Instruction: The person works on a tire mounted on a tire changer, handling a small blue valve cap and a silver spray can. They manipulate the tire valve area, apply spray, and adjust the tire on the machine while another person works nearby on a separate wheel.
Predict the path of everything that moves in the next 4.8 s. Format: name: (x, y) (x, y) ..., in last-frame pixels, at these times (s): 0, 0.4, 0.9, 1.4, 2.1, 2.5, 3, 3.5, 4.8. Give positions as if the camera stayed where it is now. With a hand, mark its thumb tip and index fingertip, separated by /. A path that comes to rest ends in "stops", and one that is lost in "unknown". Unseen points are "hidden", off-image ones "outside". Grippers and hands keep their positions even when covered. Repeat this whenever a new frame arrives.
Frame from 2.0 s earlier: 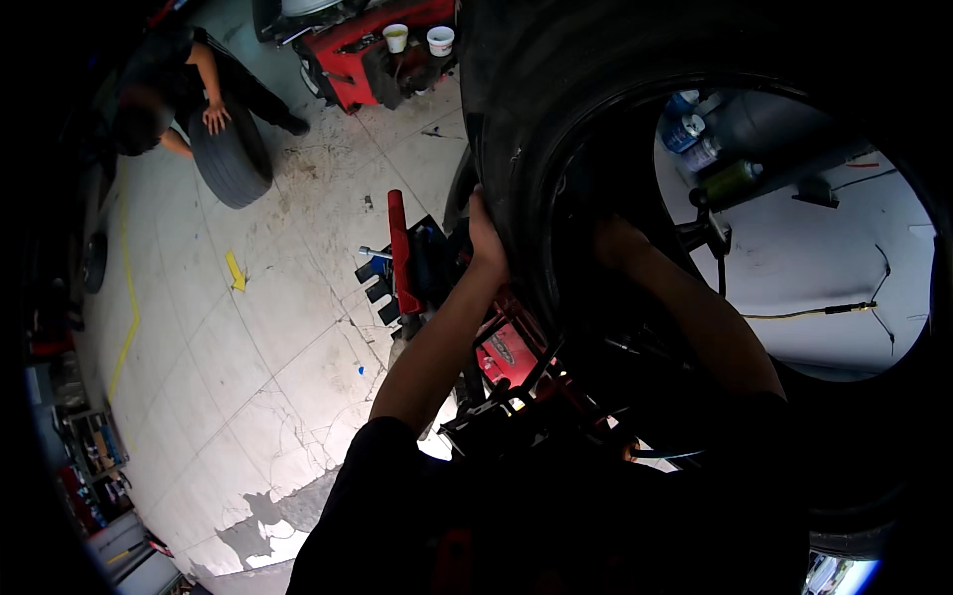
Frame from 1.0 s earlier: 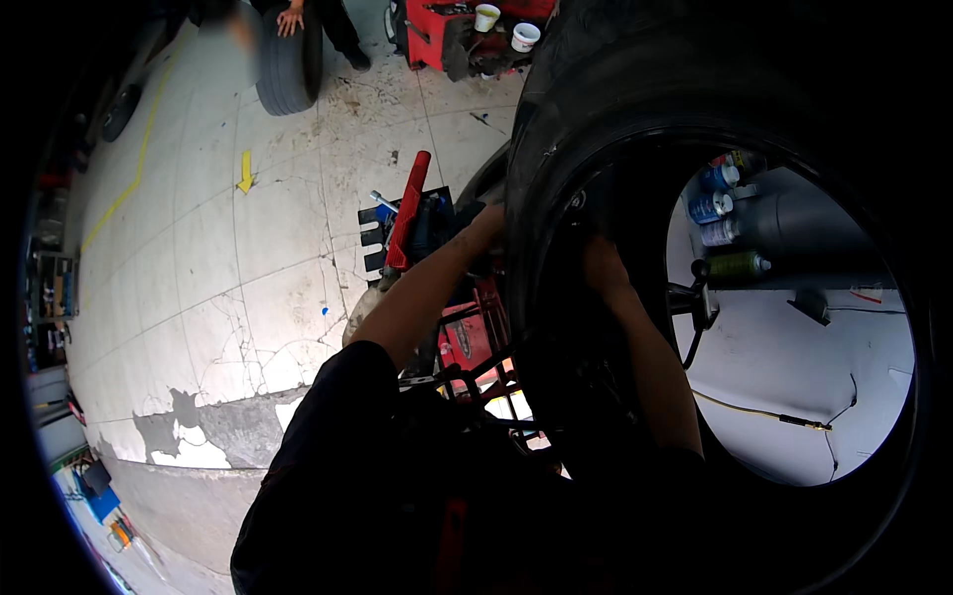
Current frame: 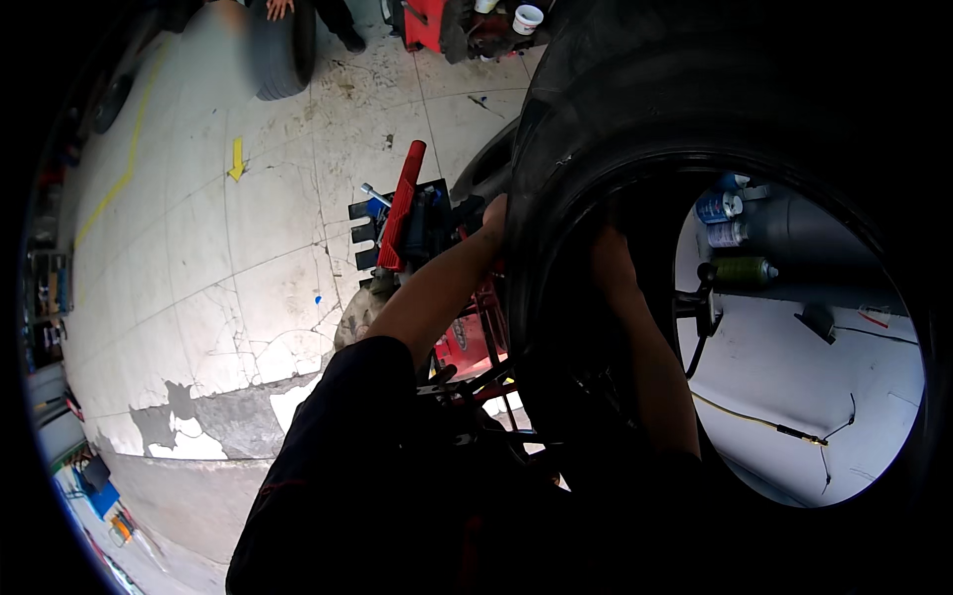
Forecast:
wooden-handled patch roller: (609, 220) (608, 247) (615, 208) (620, 246) (621, 216) (616, 218) (591, 258) (598, 212) (590, 207)

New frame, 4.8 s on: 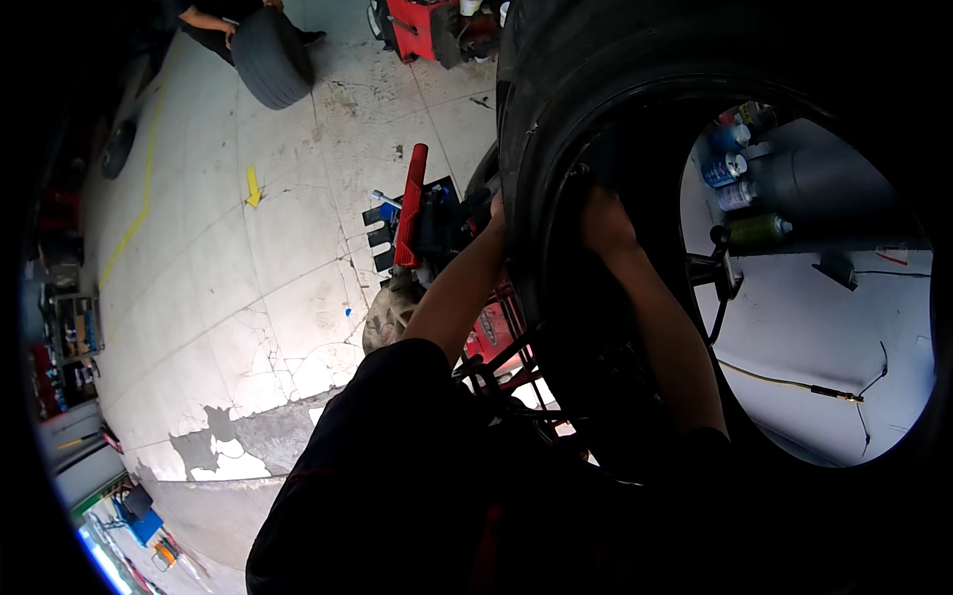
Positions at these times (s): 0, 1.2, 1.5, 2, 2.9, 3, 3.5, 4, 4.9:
wooden-handled patch roller: (594, 187) (589, 180) (599, 228) (603, 179) (607, 230) (604, 218) (599, 167) (600, 199) (598, 231)
right hand: (580, 218)/(584, 208) (582, 215)/(581, 199) (585, 234)/(590, 223) (587, 205)/(588, 189) (592, 230)/(596, 222) (594, 231)/(597, 219) (591, 200)/(596, 187) (586, 210)/(590, 198) (590, 230)/(594, 220)

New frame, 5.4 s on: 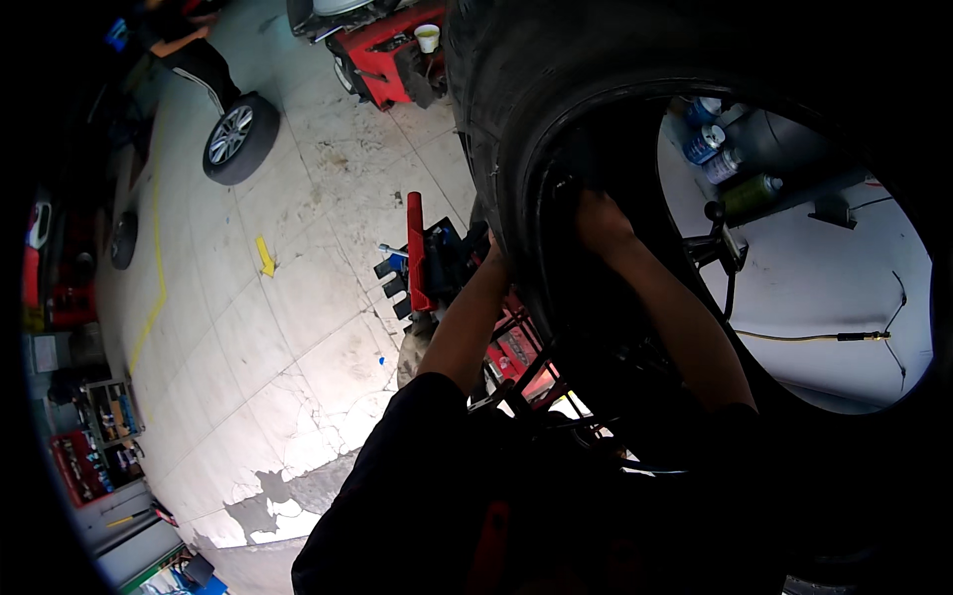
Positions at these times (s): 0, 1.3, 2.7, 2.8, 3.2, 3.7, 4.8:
wooden-handled patch roller: (582, 193) (566, 258) (572, 265) (586, 248) (608, 237) (651, 241) (596, 280)
left hand: (537, 225)/(536, 215) (536, 229)/(535, 221) (536, 226)/(535, 220) (536, 225)/(535, 220) (545, 216)/(543, 214) (564, 216)/(560, 202) (410, 266)/(406, 265)
right hand: (582, 214)/(581, 204) (566, 236)/(558, 234) (560, 227)/(552, 230) (572, 213)/(567, 216) (584, 196)/(572, 202) (617, 193)/(606, 202) (575, 231)/(567, 234)

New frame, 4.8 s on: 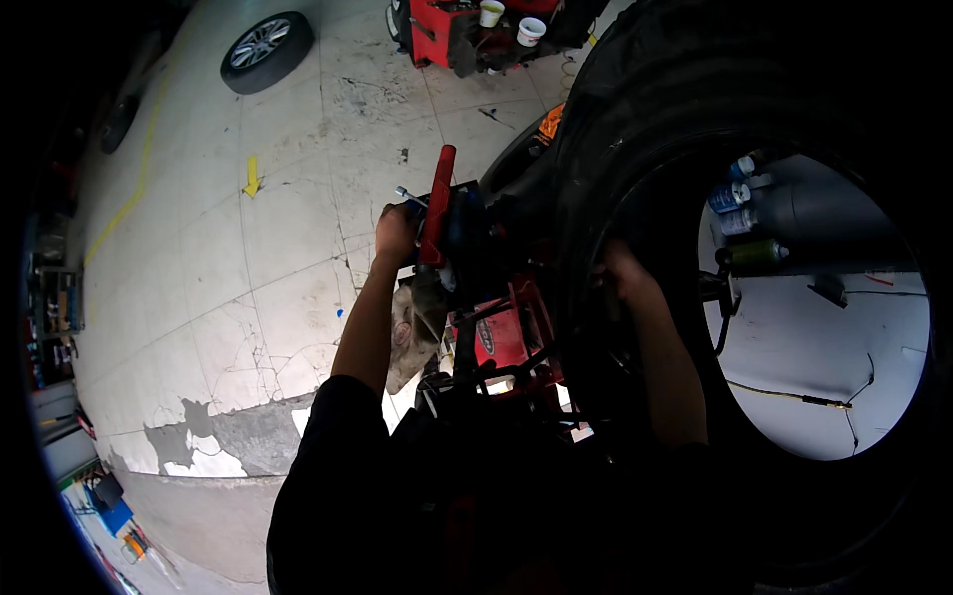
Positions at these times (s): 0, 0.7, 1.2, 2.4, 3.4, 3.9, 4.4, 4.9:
wooden-handled patch roller: (609, 286) (628, 263) (654, 267) hidden (672, 295) stops
small thin metal blade: hidden hidden hidden (580, 286) (626, 207) (617, 199) (616, 202) (616, 191)
left hand: (417, 219)/(413, 217) (418, 222)/(413, 214) (427, 222)/(421, 218) (560, 316)/(566, 287) (539, 332)/(538, 326) (539, 331)/(536, 323) (541, 334)/(538, 328) (541, 331)/(534, 331)
right hand: (605, 234)/(597, 234) (610, 218)/(606, 219) (629, 239)/(633, 239) (599, 285)/(592, 267) (617, 208)/(615, 204) (609, 204)/(608, 197) (608, 203)/(609, 195) (619, 192)/(617, 187)

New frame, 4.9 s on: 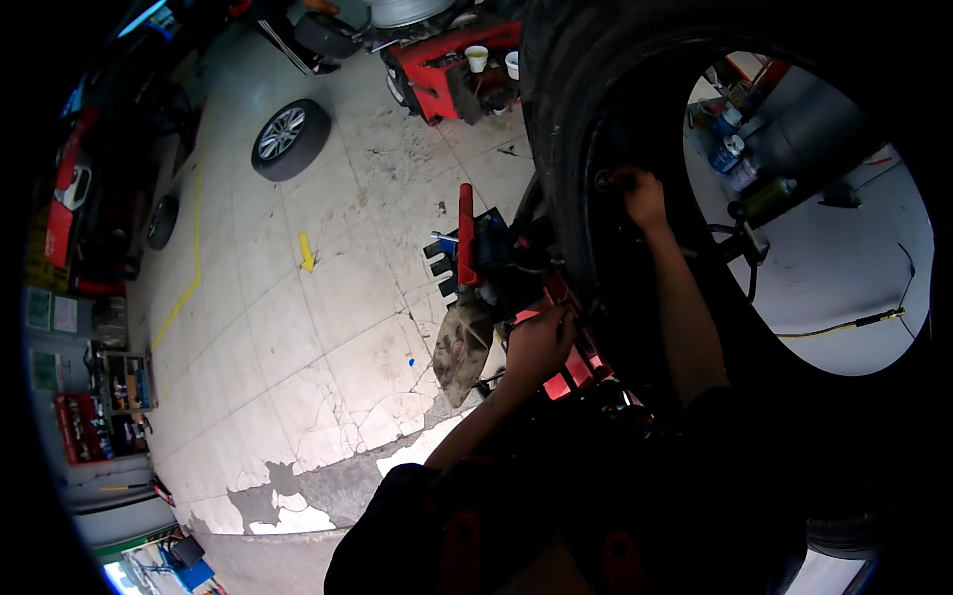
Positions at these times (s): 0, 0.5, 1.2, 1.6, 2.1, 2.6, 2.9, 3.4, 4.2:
right hand: (613, 180)/(611, 176) (616, 189)/(610, 182) (621, 182)/(617, 170) (605, 192)/(610, 183) (607, 191)/(607, 180) (601, 192)/(604, 186) (597, 190)/(602, 186) (598, 196)/(601, 190) (606, 188)/(605, 184)

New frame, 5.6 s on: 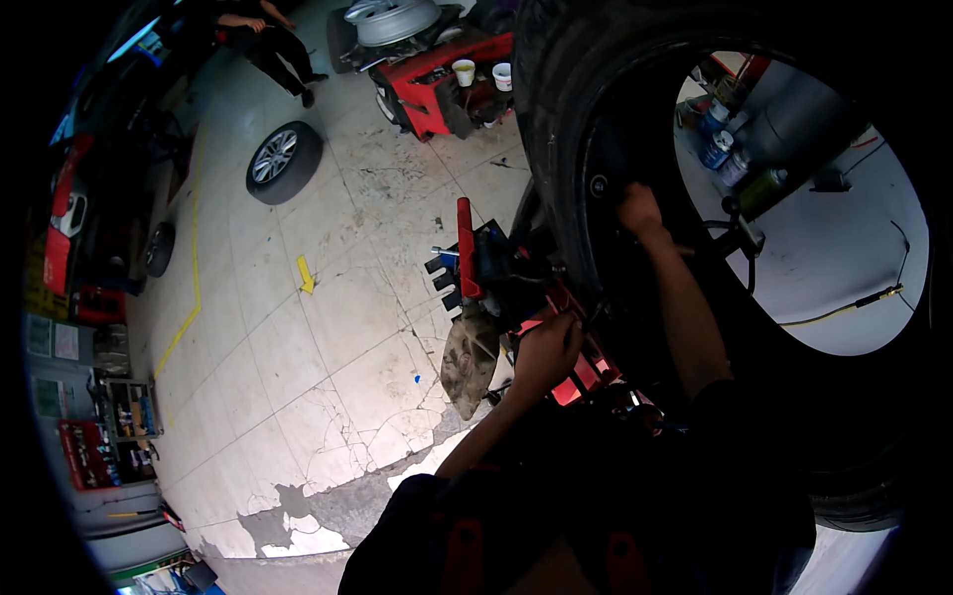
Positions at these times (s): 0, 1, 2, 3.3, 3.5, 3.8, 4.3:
wooden-handled patch roller: (679, 248) hidden hidden (603, 190) (604, 194) (586, 179) (605, 201)
small thin metal blade: (621, 193) (537, 260) (430, 270) hidden hidden hidden hidden
left hand: (578, 326)/(574, 328) (502, 268)/(525, 272) (432, 269)/(429, 271) (594, 221)/(531, 189) (596, 231)/(534, 199) (583, 233)/(526, 205) (592, 231)/(534, 203)
right hand: (611, 191)/(616, 192) (551, 267)/(550, 262) (580, 262)/(577, 248) (616, 205)/(613, 185) (606, 199)/(616, 194) (583, 195)/(594, 187) (602, 220)/(614, 214)

